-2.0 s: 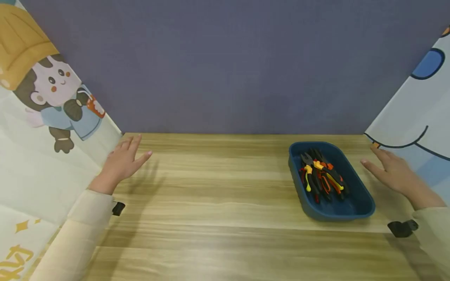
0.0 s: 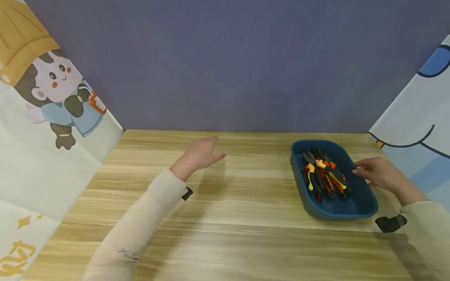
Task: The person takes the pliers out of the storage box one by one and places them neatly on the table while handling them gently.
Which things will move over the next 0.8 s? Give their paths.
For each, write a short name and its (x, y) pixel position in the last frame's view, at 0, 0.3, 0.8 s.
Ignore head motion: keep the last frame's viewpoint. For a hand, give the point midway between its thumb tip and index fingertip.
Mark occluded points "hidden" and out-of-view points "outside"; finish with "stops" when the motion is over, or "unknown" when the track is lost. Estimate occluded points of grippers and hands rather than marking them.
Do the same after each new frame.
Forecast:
left hand: (222, 146) (239, 148) (265, 157)

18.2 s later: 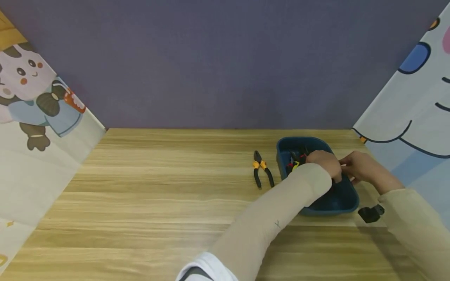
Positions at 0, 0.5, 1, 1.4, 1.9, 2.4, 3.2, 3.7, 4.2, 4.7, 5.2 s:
black and red-orange needle-nose pliers: hidden hidden hidden (325, 152) (304, 151) (279, 153) (250, 158) (238, 162) stops

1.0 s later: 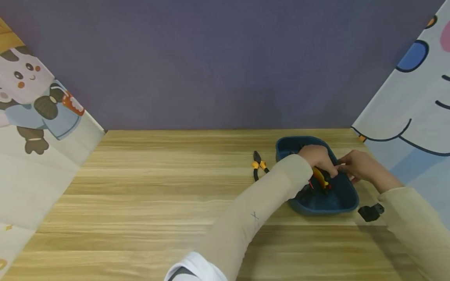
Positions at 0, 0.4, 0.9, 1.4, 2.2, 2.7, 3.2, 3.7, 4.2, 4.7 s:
black and red-orange needle-nose pliers: hidden (324, 151) (303, 151) (278, 153) (249, 158) (237, 163) stops
left hand: (335, 172) (330, 166) (307, 165) (281, 172) (256, 174) (245, 176) (244, 179) (246, 182) stops

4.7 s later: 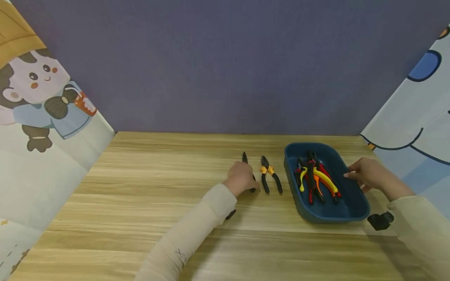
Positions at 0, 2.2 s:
left hand: (255, 187) (296, 170)

